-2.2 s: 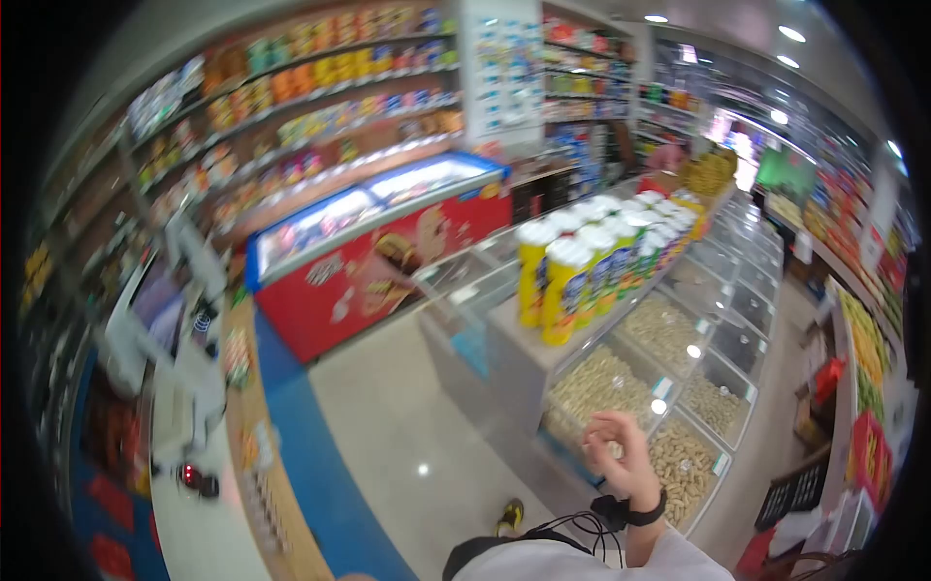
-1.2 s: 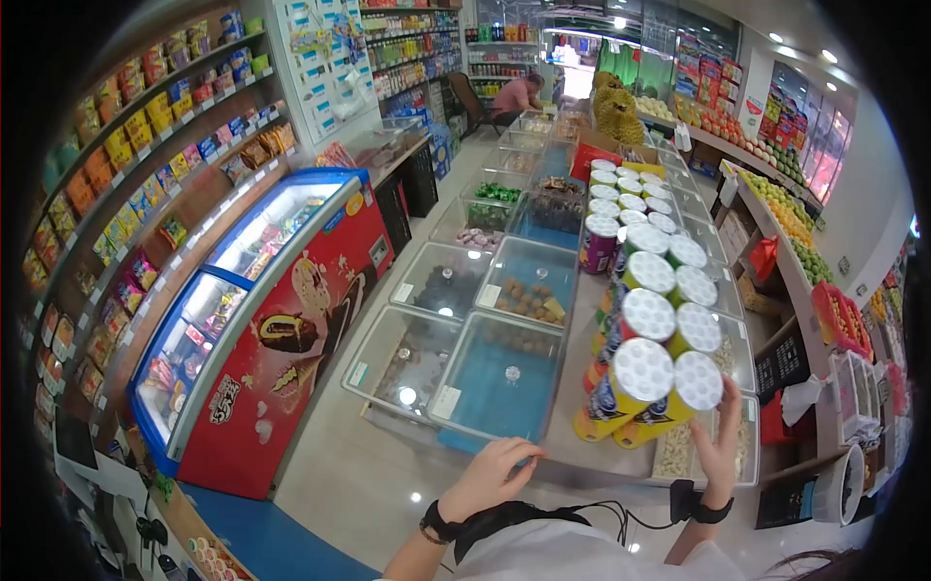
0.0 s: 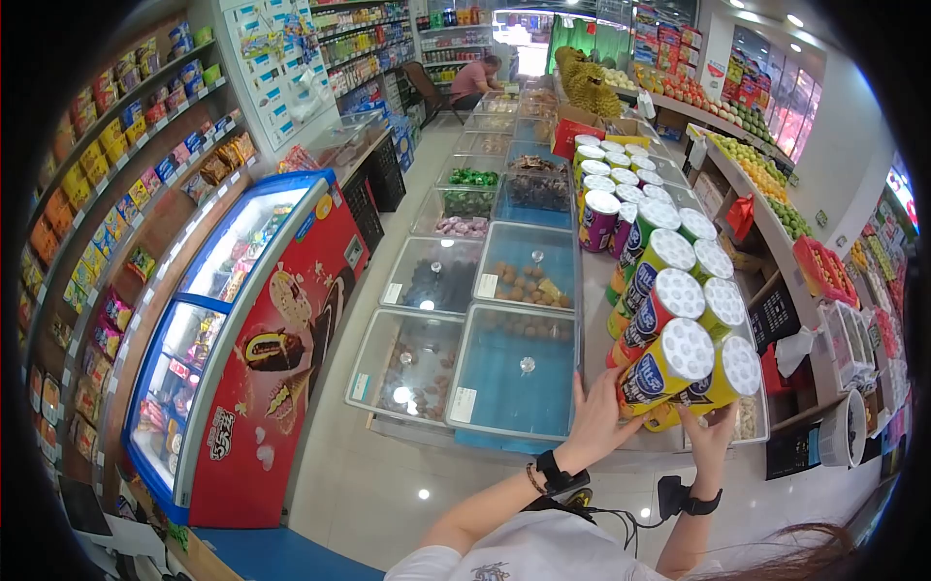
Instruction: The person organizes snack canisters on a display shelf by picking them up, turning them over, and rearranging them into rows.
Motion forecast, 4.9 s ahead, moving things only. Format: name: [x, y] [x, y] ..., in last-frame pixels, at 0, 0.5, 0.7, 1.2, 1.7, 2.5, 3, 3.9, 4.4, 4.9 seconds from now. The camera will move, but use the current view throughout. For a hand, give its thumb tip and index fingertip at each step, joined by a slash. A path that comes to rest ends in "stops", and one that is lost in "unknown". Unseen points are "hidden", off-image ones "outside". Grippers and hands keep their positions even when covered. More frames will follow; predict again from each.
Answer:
yellow chip canister: [663, 369] [651, 368] [638, 368] [641, 370] [628, 372] [736, 413] [703, 395] [739, 393] stops
yellow chip canister: [713, 381] [764, 436] [770, 414] [755, 390] [751, 385] [743, 385] [743, 385] [744, 383] [745, 383] [764, 383]
left hand: [644, 415]/[620, 367] [645, 418]/[614, 367] [642, 420]/[611, 371] [648, 403]/[605, 382] [644, 397]/[601, 386] [741, 433]/[733, 416] [706, 422]/[685, 406] [723, 454]/[711, 421] [678, 362]/[650, 331] [663, 343]/[626, 295]
right hand: [685, 412]/[723, 381] [739, 449]/[771, 432] [742, 431]/[772, 411] [736, 411]/[753, 384] [736, 409]/[748, 374] [731, 410]/[746, 377] [732, 410]/[747, 375] [732, 411]/[747, 373] [733, 409]/[748, 373] [783, 403]/[810, 362]

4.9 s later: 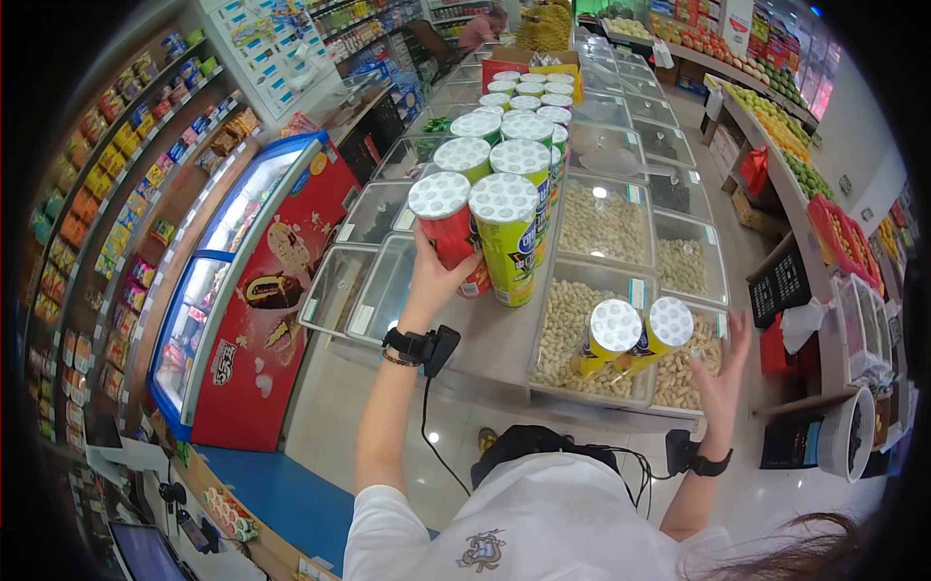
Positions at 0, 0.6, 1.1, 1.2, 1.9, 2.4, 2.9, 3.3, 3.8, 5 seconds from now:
red chip canister: [448, 232] [452, 231] [455, 231] [455, 232] [453, 239] [453, 239] [456, 238] [416, 262] [407, 294] [335, 353]
lime-green chip canister: [506, 238] [511, 236] [517, 237] [518, 238] [521, 242] [524, 243] [526, 245] [541, 274] [527, 294] [540, 378]
left hand: [478, 255]/[431, 208] [475, 259]/[448, 215] [476, 266]/[452, 220] [476, 265]/[451, 219] [472, 276]/[452, 230] [471, 276]/[451, 234] [472, 276]/[452, 229] [435, 306]/[431, 252] [433, 334]/[422, 287] [350, 387]/[359, 332]
right hand: [682, 359]/[741, 310] [488, 268]/[540, 214] [489, 267]/[543, 225] [489, 266]/[542, 224] [487, 274]/[532, 228] [486, 274]/[531, 233] [487, 277]/[534, 234] [498, 310]/[545, 256] [482, 330]/[542, 277] [511, 438]/[545, 332]

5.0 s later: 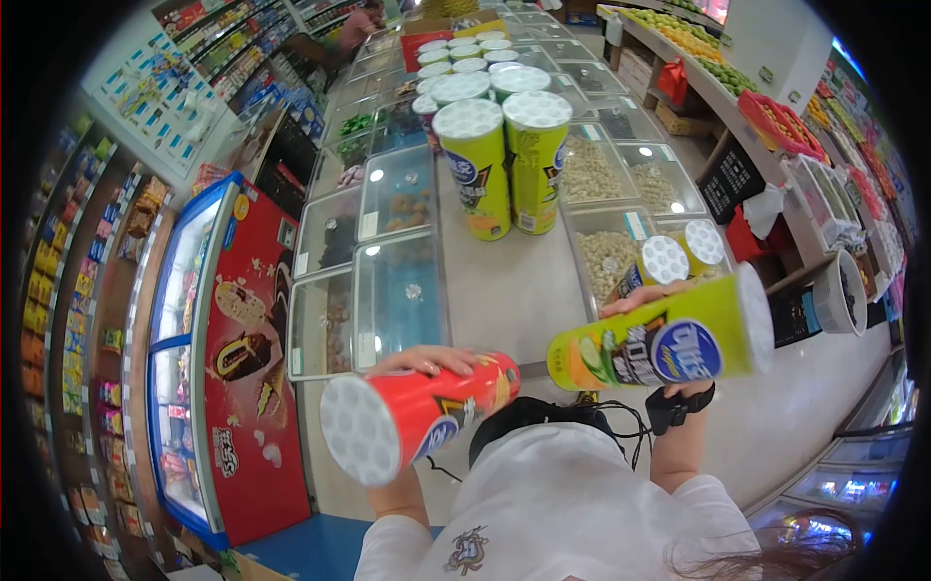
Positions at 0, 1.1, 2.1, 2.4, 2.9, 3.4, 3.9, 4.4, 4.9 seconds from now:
red chip canister: [420, 411] [431, 385] [521, 378] [524, 374] [515, 380] [543, 353] [533, 299] [551, 286] [537, 300]
lime-green chip canister: [659, 337] [600, 326] [601, 352] [598, 352] [592, 359] [622, 327] [684, 221] [644, 233] [629, 245]
left hand: [446, 441]/[437, 371] [430, 407]/[460, 380] [508, 403]/[543, 406] [511, 399]/[545, 403] [508, 403]/[541, 410] [537, 379]/[567, 384] [558, 326]/[516, 253] [546, 297]/[514, 263] [538, 310]/[505, 276]
right hand: [661, 407]/[654, 288] [622, 357]/[589, 350] [623, 370]/[598, 389] [622, 369]/[597, 387] [613, 380]/[585, 393] [641, 348]/[616, 361] [668, 271]/[660, 190] [656, 228]/[631, 211] [639, 241]/[617, 221]

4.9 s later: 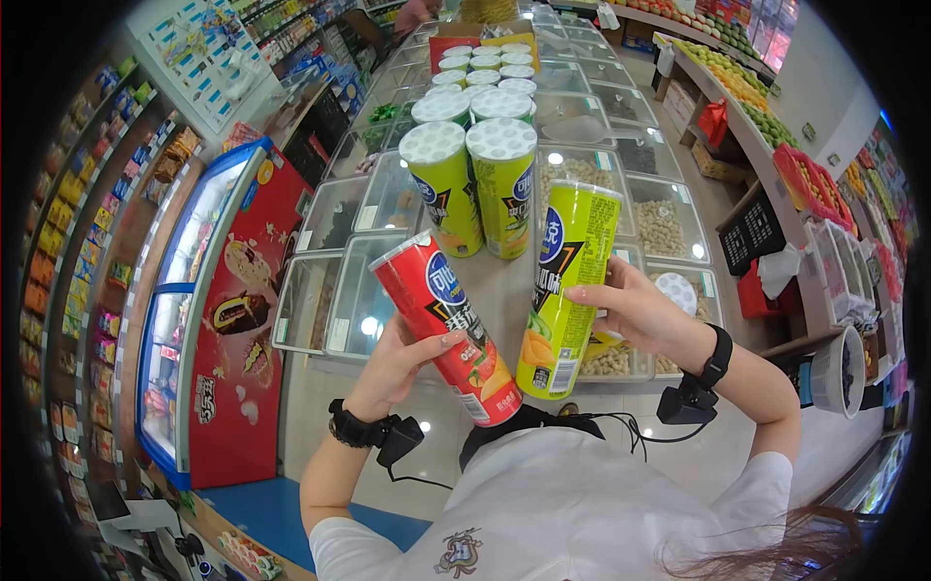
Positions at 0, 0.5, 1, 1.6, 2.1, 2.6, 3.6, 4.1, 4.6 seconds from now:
red chip canister: [447, 330] [494, 217] [614, 180] [587, 221] [577, 225] [576, 225] [578, 235] stops
lime-green chip canister: [566, 290] [700, 184] [699, 194] [655, 224] [646, 228] [641, 229] stops
left hand: [455, 338]/[442, 298] [542, 270]/[503, 183] [643, 213]/[605, 149] [605, 244]/[580, 198] [594, 249]/[574, 208] [596, 252]/[579, 216] [563, 248]/[545, 225] [438, 255]/[409, 216] [459, 214]/[421, 172]
right hand: [571, 290]/[565, 263] [713, 197]/[693, 160] [695, 212]/[693, 170] [651, 253]/[651, 210] [642, 257]/[643, 213] [637, 259]/[637, 213] [641, 264]/[646, 213] [716, 218]/[729, 161] [526, 219]/[541, 139]

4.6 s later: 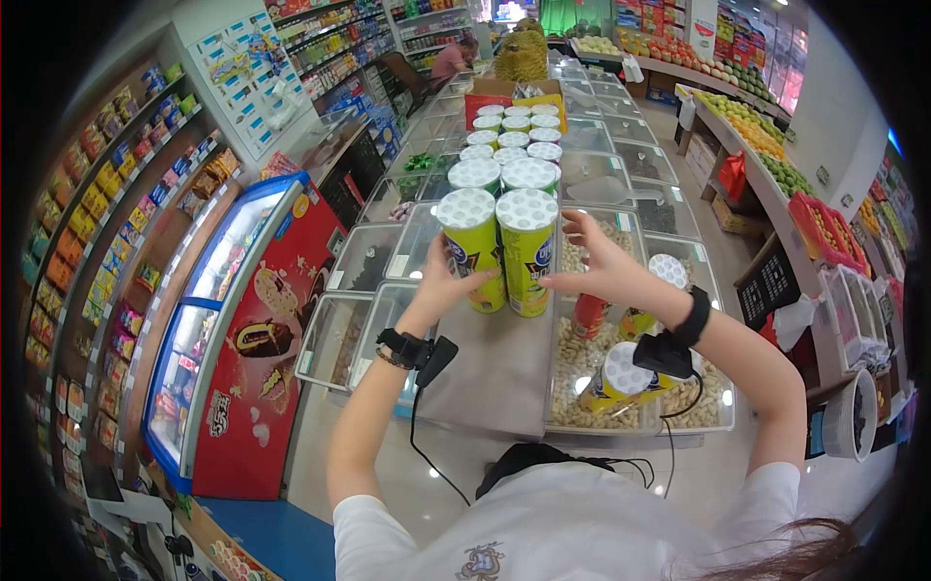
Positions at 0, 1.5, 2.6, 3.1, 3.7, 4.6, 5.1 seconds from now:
lime-green chip canister: [473, 250] [440, 265] [738, 414] [712, 391] stops
lime-green chip canister: [527, 251] [547, 249] [802, 382] [748, 394] stops
left hand: [487, 274]/[454, 231] [469, 301]/[443, 257] [735, 444]/[731, 408] [710, 414]/[695, 384] [703, 408]/[692, 376] [636, 480]/[639, 471] [464, 244]/[432, 201]
right hand: [545, 283]/[563, 209] [536, 264]/[555, 195] [798, 396]/[811, 361] [736, 405]/[756, 379] [735, 400]/[755, 374] [788, 414]/[821, 370] [650, 288]/[628, 210]

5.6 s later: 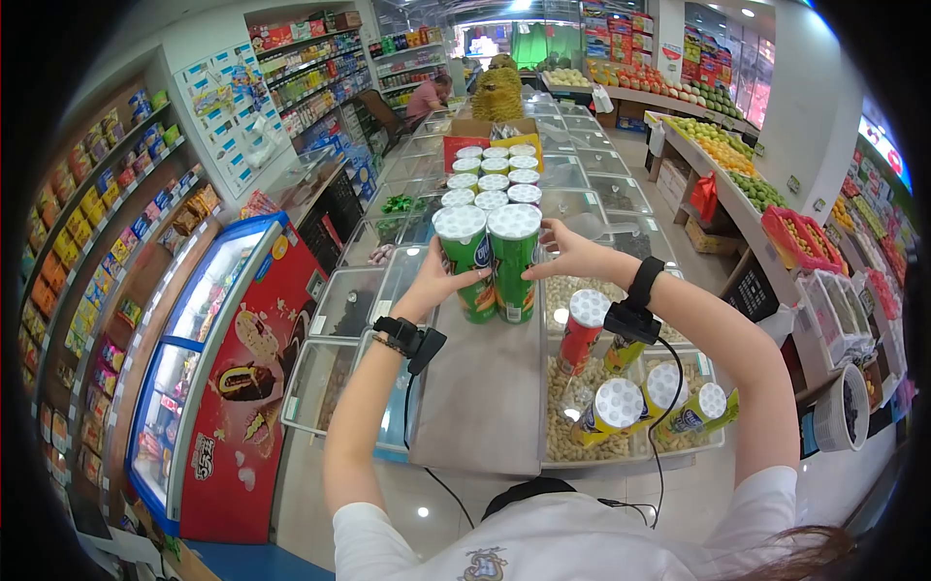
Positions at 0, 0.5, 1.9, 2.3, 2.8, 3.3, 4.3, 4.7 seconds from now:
dark green chip canister: [467, 263] [469, 264] [548, 274] [688, 290] [759, 294] [743, 301] [761, 408] [763, 412]
dark green chip canister: [514, 263] [516, 263] [706, 245] [788, 293] [790, 313] [776, 314] [794, 395] [795, 405]
left hand: [486, 275]/[458, 226] [486, 271]/[466, 229] [572, 309]/[547, 228] [717, 316]/[692, 237] [785, 304]/[762, 254] [765, 310]/[746, 257] [761, 459]/[788, 453] [766, 467]/[783, 463]
right hand: [527, 280]/[542, 225] [511, 272]/[513, 219] [598, 279]/[587, 210] [805, 297]/[796, 241] [803, 321]/[792, 272] [787, 326]/[778, 280] [808, 428]/[814, 440] [807, 437]/[814, 449]

